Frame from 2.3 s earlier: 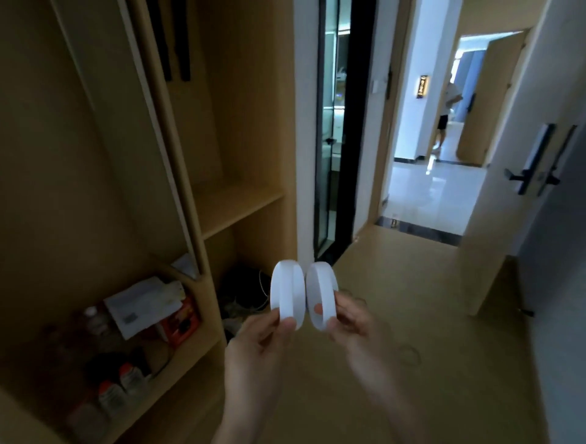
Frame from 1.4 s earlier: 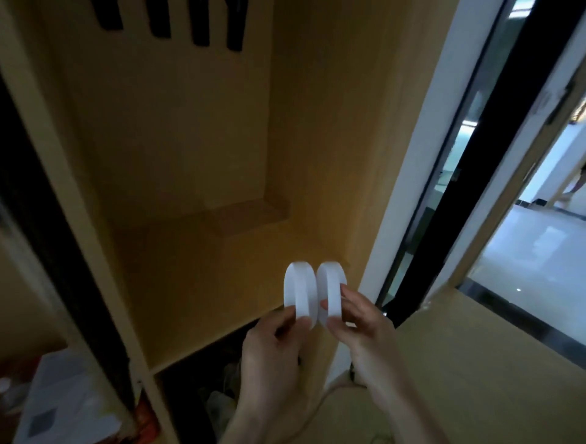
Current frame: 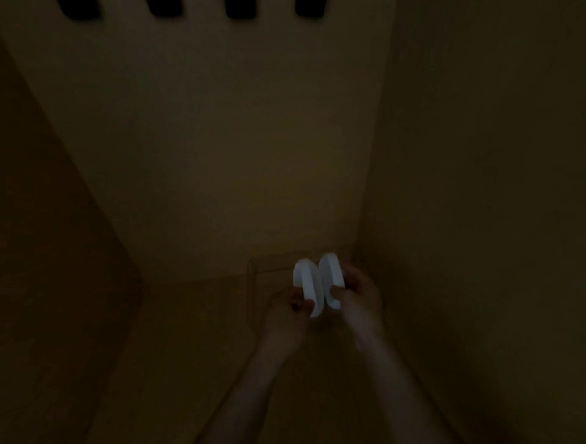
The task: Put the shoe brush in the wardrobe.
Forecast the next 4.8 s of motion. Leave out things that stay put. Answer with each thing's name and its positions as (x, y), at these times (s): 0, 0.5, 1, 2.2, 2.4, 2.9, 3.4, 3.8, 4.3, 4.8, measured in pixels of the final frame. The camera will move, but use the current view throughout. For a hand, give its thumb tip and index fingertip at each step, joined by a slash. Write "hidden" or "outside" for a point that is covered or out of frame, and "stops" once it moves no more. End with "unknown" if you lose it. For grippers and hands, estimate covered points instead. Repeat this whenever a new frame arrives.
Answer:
white oval shoe brush: (308, 286) (321, 273) (328, 266) (330, 372) (330, 372) hidden hidden hidden hidden hidden
white oval shoe brush: (331, 279) (340, 266) (346, 258) outside hidden hidden hidden hidden hidden hidden
left hand: (310, 298)/(309, 290) (321, 278)/(316, 278) (325, 274)/(323, 267) unknown
right hand: (331, 284)/(336, 258) (345, 265)/(347, 261) (351, 263)/(361, 254) outside unknown

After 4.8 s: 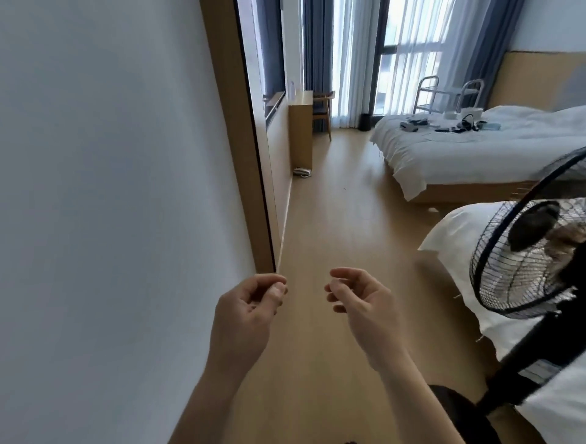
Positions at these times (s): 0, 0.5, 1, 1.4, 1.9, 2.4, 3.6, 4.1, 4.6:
left hand: (278, 285)/(289, 282) (309, 167)/(315, 162) (308, 123)/(310, 120) (346, 110)/(349, 108) (389, 102)/(391, 102) (424, 89)/(427, 89) (572, 77)/(573, 74) outside outside
right hand: (331, 281)/(328, 274) (332, 166)/(332, 160) (330, 125)/(329, 120) (363, 115)/(362, 111) (403, 103)/(404, 102) (432, 93)/(432, 91) (575, 85)/(576, 81) outside outside

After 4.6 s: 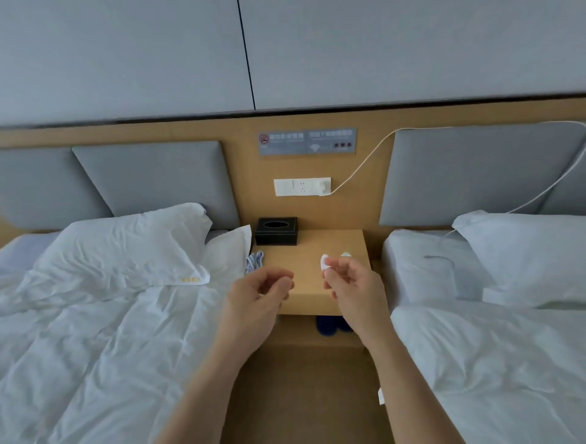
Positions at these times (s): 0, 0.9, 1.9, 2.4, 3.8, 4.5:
white oval shoe brush: (325, 262) (325, 262) (329, 264) (343, 214) hidden hidden
white oval shoe brush: (346, 256) (346, 256) (341, 258) (357, 216) hidden hidden
left hand: (286, 274)/(297, 274) (316, 219)/(320, 218) (334, 257)/(329, 259) (346, 213)/(351, 211) unknown
right hand: (326, 267)/(323, 259) (339, 220)/(339, 217) (339, 257)/(342, 258) (353, 217)/(350, 216) unknown

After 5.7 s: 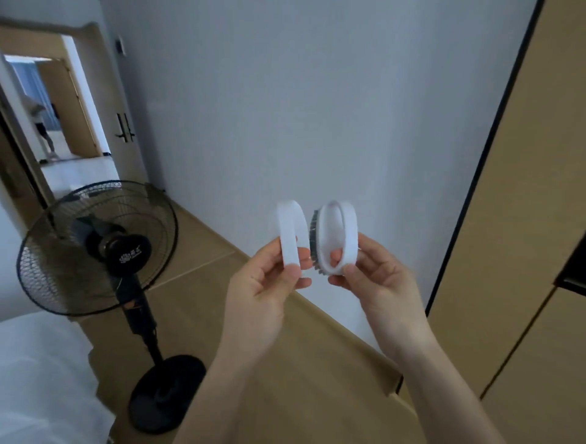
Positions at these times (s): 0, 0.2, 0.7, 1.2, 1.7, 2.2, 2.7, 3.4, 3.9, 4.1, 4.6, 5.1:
white oval shoe brush: (293, 238) (275, 213) (257, 161) (220, 148) (178, 143) (148, 133) (104, 131) (59, 128) (35, 132) (16, 132) outside outside
white oval shoe brush: (334, 237) (308, 210) (279, 159) (232, 146) (189, 141) (155, 133) (111, 131) (63, 132) (41, 135) (20, 131) outside outside
left hand: (297, 265)/(305, 241) (279, 232)/(284, 214) (261, 171)/(260, 160) (223, 153)/(222, 145) (181, 148)/(179, 143) (151, 137)/(150, 133) (108, 134)/(106, 130) (62, 131)/(63, 128) (38, 135)/(38, 132) (21, 135)/(19, 130) outside outside
right hand: (343, 266)/(337, 237) (310, 230)/(309, 207) (282, 170)/(281, 154) (236, 153)/(232, 142) (192, 146)/(190, 137) (156, 139)/(156, 130) (114, 136)/(111, 130) (67, 135)/(61, 130) (46, 137)/(40, 134) (25, 134)/(19, 131) outside outside

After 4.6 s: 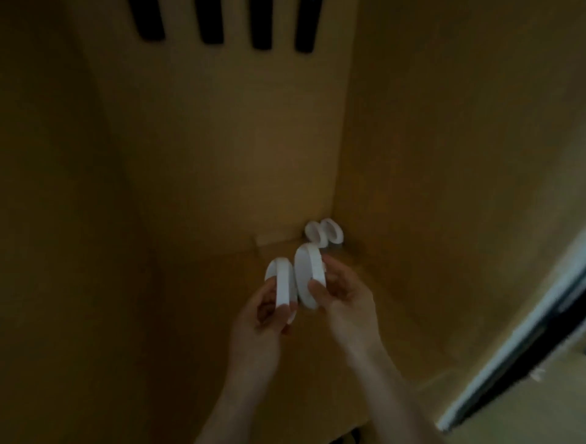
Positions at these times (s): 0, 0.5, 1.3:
white oval shoe brush: (281, 288) (290, 233) (286, 235)
white oval shoe brush: (309, 275) (306, 233) (301, 235)
left hand: (289, 299)/(287, 272) (291, 236)/(281, 224) (291, 241)/(282, 233)
right hand: (310, 281)/(316, 257) (307, 231)/(307, 221) (304, 237)/(306, 229)

